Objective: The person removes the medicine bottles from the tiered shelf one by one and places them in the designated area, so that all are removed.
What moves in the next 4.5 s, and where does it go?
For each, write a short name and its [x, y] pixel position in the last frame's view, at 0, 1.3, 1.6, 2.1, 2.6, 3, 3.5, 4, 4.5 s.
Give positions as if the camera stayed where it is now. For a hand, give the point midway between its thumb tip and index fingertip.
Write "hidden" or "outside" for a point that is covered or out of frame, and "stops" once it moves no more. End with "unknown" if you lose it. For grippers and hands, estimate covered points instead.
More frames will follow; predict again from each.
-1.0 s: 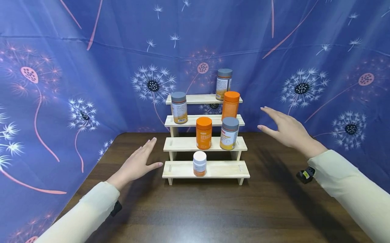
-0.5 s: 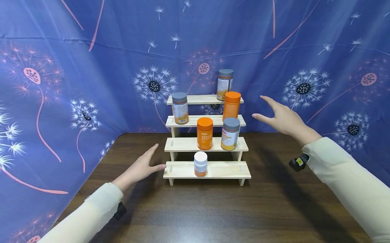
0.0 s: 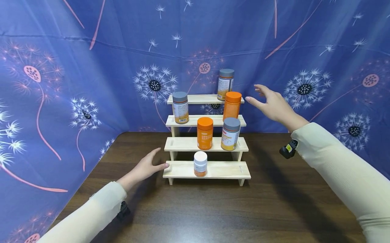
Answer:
gray-capped medicine bottle with white and yellow label: [225, 85] [225, 85] [225, 85] [225, 85] [230, 81] [236, 79] [242, 80] [248, 83] [255, 86]
left hand: [167, 156] [172, 169] stops
right hand: [255, 90] [233, 76] [231, 78] [231, 79] [235, 74] [241, 72] [247, 74] [254, 75] [262, 79]

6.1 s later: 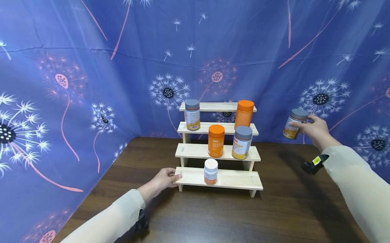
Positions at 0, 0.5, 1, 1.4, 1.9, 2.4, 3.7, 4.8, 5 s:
gray-capped medicine bottle with white and yellow label: [295, 124] [298, 134] [299, 143] [299, 146] [299, 151] stops
right hand: [306, 117] [309, 129] [309, 139] [310, 143] [309, 148] [309, 149] [313, 141] [312, 128] [310, 126]

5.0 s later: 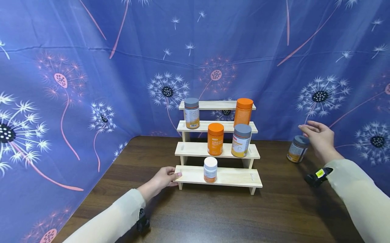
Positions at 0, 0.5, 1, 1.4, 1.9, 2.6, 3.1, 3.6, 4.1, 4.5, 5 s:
orange medicine bottle: [243, 113] [243, 113] [243, 113] [243, 113] [243, 113] [243, 113] [243, 113] [243, 113] [244, 113] [245, 114] [254, 112]
right hand: [309, 124] [300, 119] [288, 119] [273, 117] [263, 114] [251, 111] [247, 112] [246, 112] [247, 112] [249, 111] [260, 109]

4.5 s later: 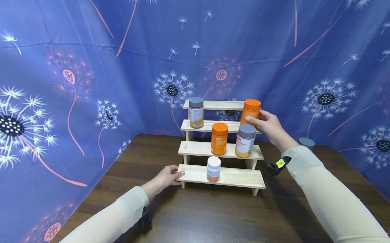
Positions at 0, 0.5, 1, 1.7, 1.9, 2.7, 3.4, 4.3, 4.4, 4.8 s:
orange medicine bottle: [250, 115] [259, 113] [269, 114] [278, 124] [278, 129] [278, 138] [283, 146] stops
right hand: [254, 112] [265, 110] [275, 110] [285, 120] [284, 125] [286, 135] [292, 143] [292, 148] stops

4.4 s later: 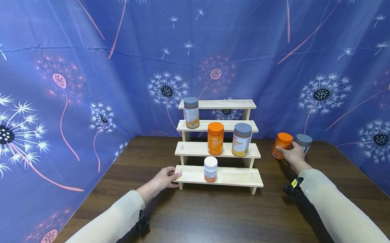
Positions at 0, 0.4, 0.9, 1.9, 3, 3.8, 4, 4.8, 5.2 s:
right hand: [289, 145] [290, 146] [295, 142] [294, 125] [273, 107] [248, 95] [243, 95] [223, 95] [211, 96]

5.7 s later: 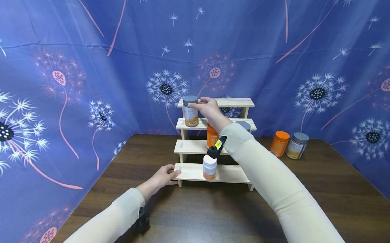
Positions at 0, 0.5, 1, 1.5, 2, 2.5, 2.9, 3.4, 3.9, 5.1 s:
gray-capped medicine bottle with white and yellow label: [191, 111] [191, 111] [190, 112] [197, 111] [216, 102] [231, 103] [240, 105] [251, 106] [257, 107] [264, 123]
right hand: [198, 100] [193, 104] [194, 107] [201, 104] [220, 96] [238, 97] [247, 98] [258, 99] [264, 100] [272, 118]

